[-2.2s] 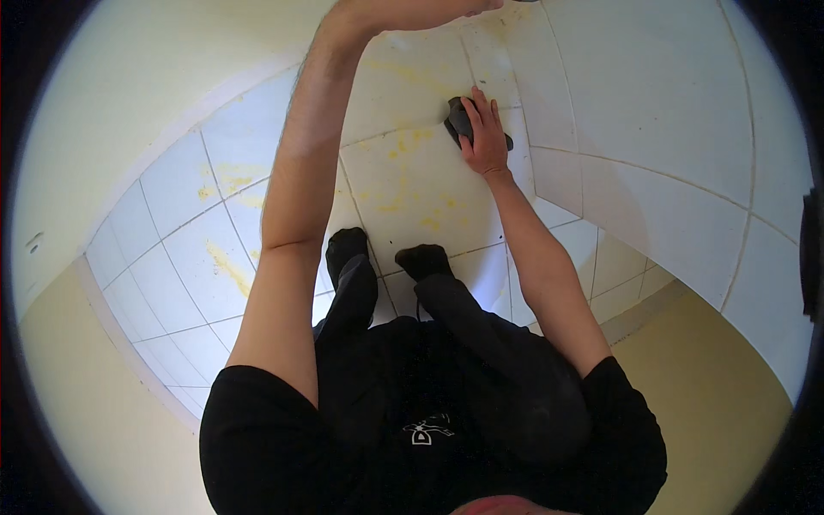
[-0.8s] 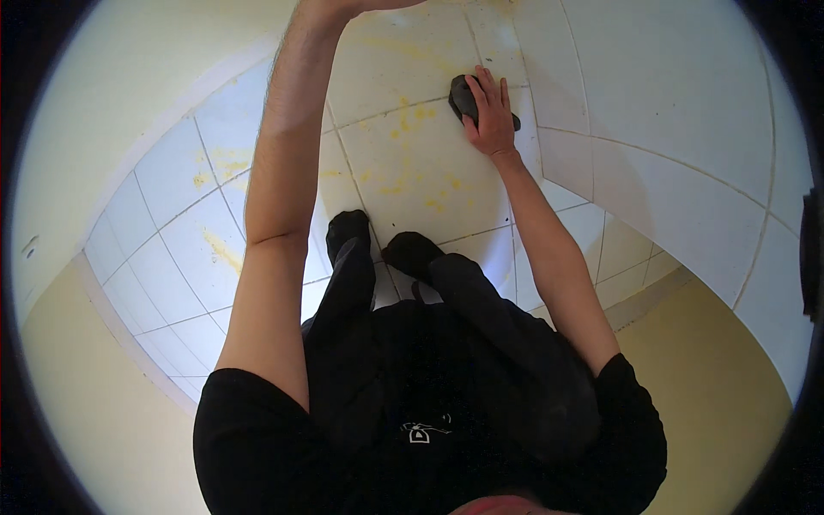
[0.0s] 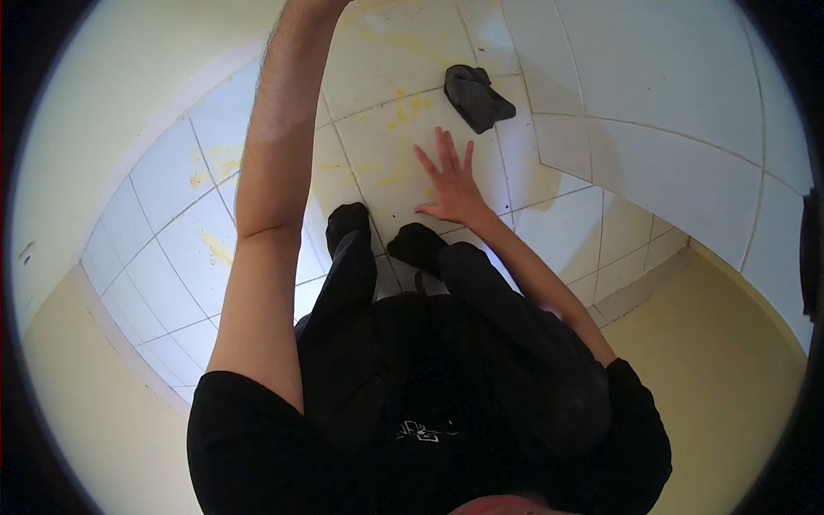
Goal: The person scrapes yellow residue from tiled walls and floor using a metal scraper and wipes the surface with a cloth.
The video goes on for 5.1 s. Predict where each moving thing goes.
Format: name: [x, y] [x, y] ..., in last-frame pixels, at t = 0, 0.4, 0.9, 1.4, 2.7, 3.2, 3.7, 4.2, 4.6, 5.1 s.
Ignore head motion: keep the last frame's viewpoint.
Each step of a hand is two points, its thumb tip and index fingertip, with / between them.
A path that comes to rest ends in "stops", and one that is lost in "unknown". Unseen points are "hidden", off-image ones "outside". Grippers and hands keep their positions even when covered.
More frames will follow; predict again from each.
dark gray cloth: [476, 99] [476, 99] [466, 70] [472, 66] [453, 59] [471, 80] [467, 69] [463, 58] [460, 50] [460, 62]
left hand: outside outside outside outside [571, 8]/[562, 0] outside outside outside outside outside
right hand: [418, 211]/[411, 148] [414, 210]/[403, 145] [457, 105]/[460, 77] [467, 84]/[475, 61] [453, 111]/[456, 80] [449, 105]/[451, 72] [453, 111]/[456, 79] [453, 108]/[457, 76] [449, 105]/[453, 72] [455, 109]/[458, 87]

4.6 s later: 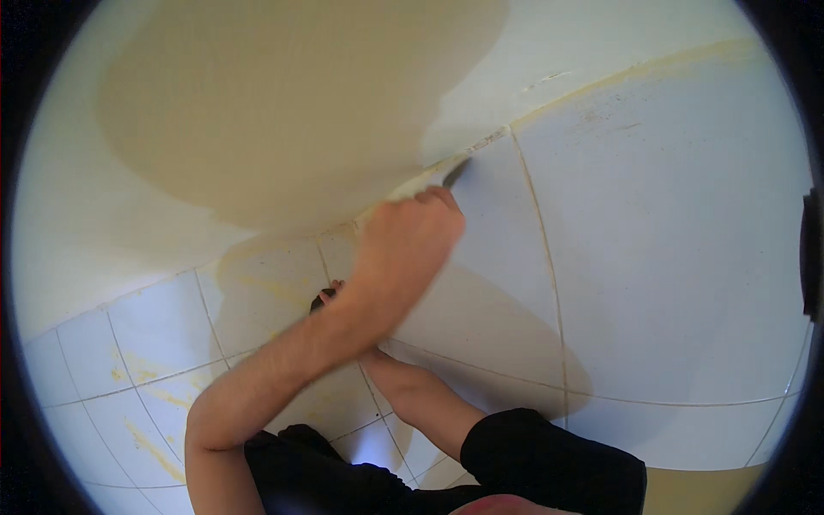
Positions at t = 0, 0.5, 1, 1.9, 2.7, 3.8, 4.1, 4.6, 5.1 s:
metal scraper: [453, 176] [466, 181] [476, 192] [453, 199] [419, 187] [439, 201] [423, 190] [427, 182] [432, 176]
dark gray cloth: [321, 301] [325, 304] [329, 309] [326, 310] [336, 346] [323, 307] [322, 296] stops
left hand: [427, 218]/[418, 214] [430, 216]/[425, 204] [444, 228]/[442, 214] [430, 237]/[428, 223] [400, 234]/[399, 211] [417, 243]/[418, 215] [404, 235]/[403, 224] [407, 233]/[406, 222] [418, 225]/[416, 206]

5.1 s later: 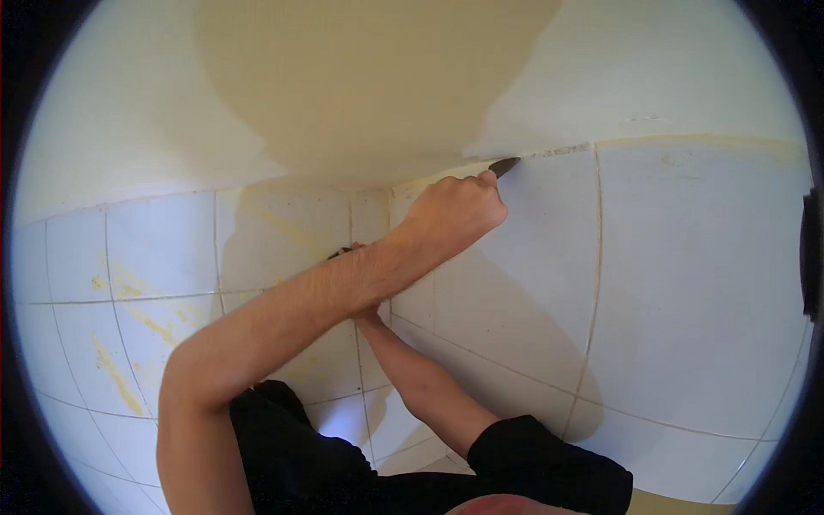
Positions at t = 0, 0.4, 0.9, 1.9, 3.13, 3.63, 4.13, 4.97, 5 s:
metal scraper: [500, 169] [502, 179] [490, 166] [530, 192] [549, 180] [522, 175] [532, 191] [521, 172] [522, 171]
dark gray cloth: [340, 254] [339, 265] [340, 268] [341, 274] [348, 281] stops
left hand: [472, 209]/[476, 191] [480, 215]/[480, 197] [467, 198]/[464, 191] [516, 247]/[525, 230] [312, 343]/[326, 304] [277, 315]/[289, 292] stops
right hand: [326, 285]/[340, 252] [328, 282]/[342, 250] [333, 286]/[345, 256] [335, 278]/[344, 248] [667, 214]/[630, 191] [616, 153]/[581, 164] [623, 194]/[607, 177] [595, 154]/[578, 147] [595, 155]/[579, 149]

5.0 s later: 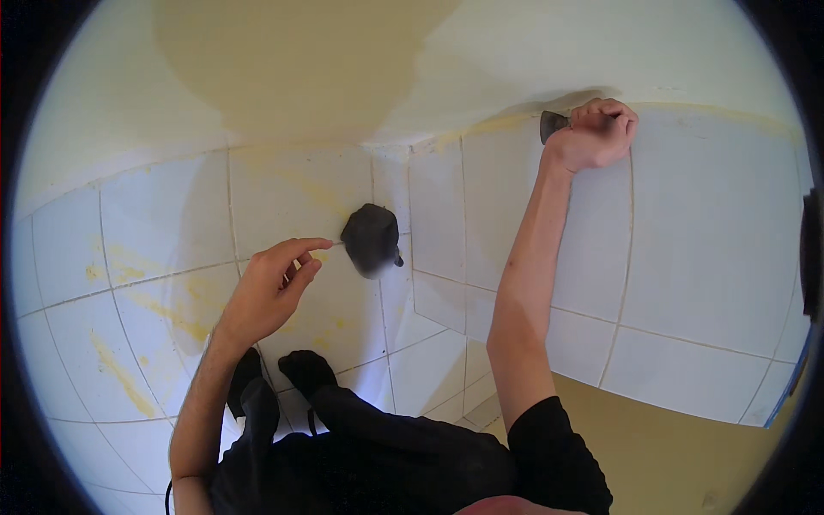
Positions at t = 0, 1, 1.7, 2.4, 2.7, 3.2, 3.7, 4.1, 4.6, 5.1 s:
metal scraper: [560, 124] [549, 125] [548, 123] [540, 130] [538, 124] [528, 139] [534, 159] [546, 149] [535, 130] [518, 130]
left hand: [315, 267]/[329, 244] [301, 263]/[315, 241] [289, 257]/[304, 240] [287, 258]/[299, 255] [281, 258]/[290, 260] [283, 263]/[292, 265] [299, 270]/[307, 273] [297, 271]/[305, 274] [292, 265]/[301, 269] [285, 262]/[291, 265]
right hand: [625, 115]/[610, 109] [586, 114]/[581, 105] [583, 110]/[576, 101] [577, 113]/[572, 105] [577, 111]/[573, 105] [571, 128]/[574, 119] [528, 191]/[540, 176] [510, 170]/[515, 170] [503, 141]/[503, 139] [514, 144]/[513, 142]

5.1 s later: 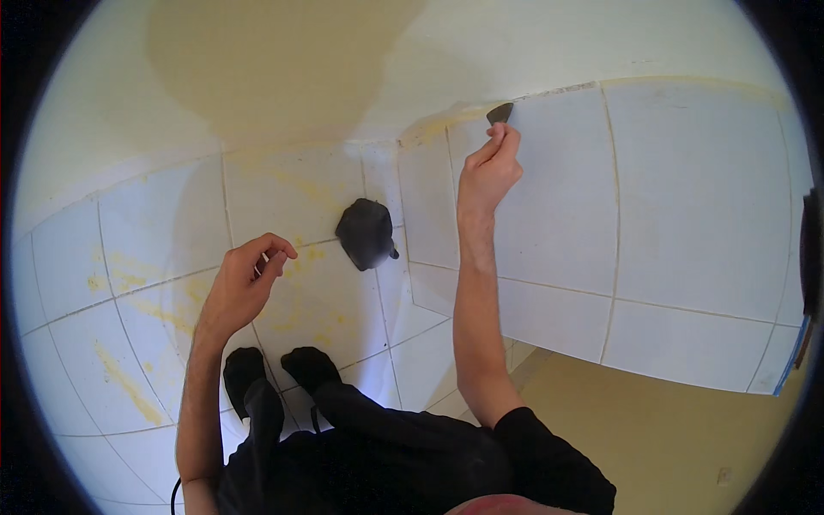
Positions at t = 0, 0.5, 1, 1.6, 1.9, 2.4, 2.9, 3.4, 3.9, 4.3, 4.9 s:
metal scraper: [500, 116] [497, 118] [337, 226] [397, 168] [457, 145] [476, 145] [496, 144] [490, 128] [489, 118] [484, 122] [504, 131]
dark gray cloth: [366, 233] [366, 233] [366, 233] [357, 225] [358, 226] [347, 219] [356, 225] [353, 222] [350, 221] [347, 221] [356, 223]
left hand: [284, 255]/[290, 258] [294, 260]/[300, 263] [345, 235]/[360, 255] [389, 182]/[379, 200] [440, 152]/[425, 154] [467, 158]/[463, 158] [486, 163]/[475, 171] [484, 159]/[475, 162] [480, 153]/[474, 154] [477, 150]/[469, 149] [486, 158]/[480, 158]
right hand: [497, 130]/[496, 127] [494, 131]/[490, 128] [333, 277]/[327, 264] [339, 243]/[348, 212] [343, 244]/[350, 212] [341, 253]/[347, 225] [343, 249]/[350, 217] [339, 252]/[349, 218] unknown

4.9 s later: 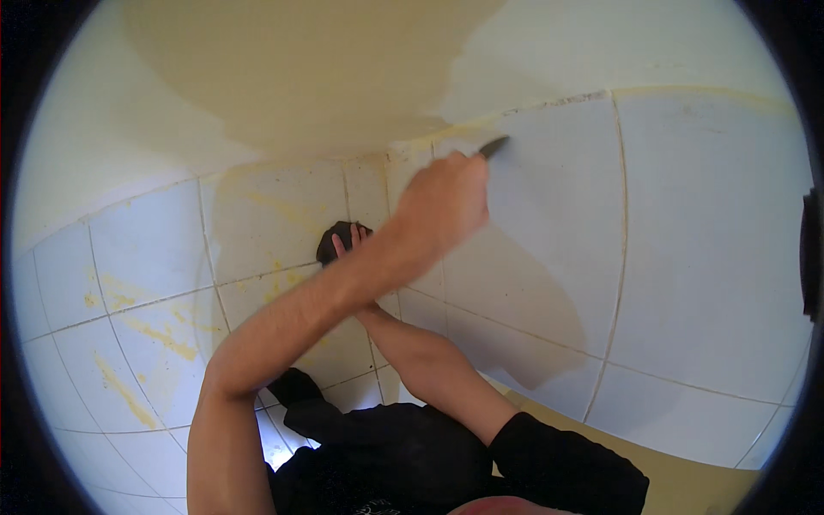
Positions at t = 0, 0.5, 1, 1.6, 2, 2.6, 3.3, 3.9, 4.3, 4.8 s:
metal scraper: [491, 149] [508, 158] [490, 153] [468, 131] [486, 147] [471, 140] [471, 149] [457, 133] [485, 148] [479, 151]
left hand: [468, 183]/[462, 183] [478, 186]/[472, 184] [468, 189]/[462, 174] [456, 166]/[453, 151] [466, 176]/[461, 167] [451, 173]/[448, 168] [452, 174]/[447, 171] [443, 171]/[442, 168] [458, 179]/[455, 174] [456, 187]/[455, 176]
right hand: [325, 271]/[336, 241] [348, 302]/[341, 277] [338, 261]/[336, 239] [334, 262]/[331, 241] [358, 320]/[346, 293] [328, 271]/[335, 245] stops

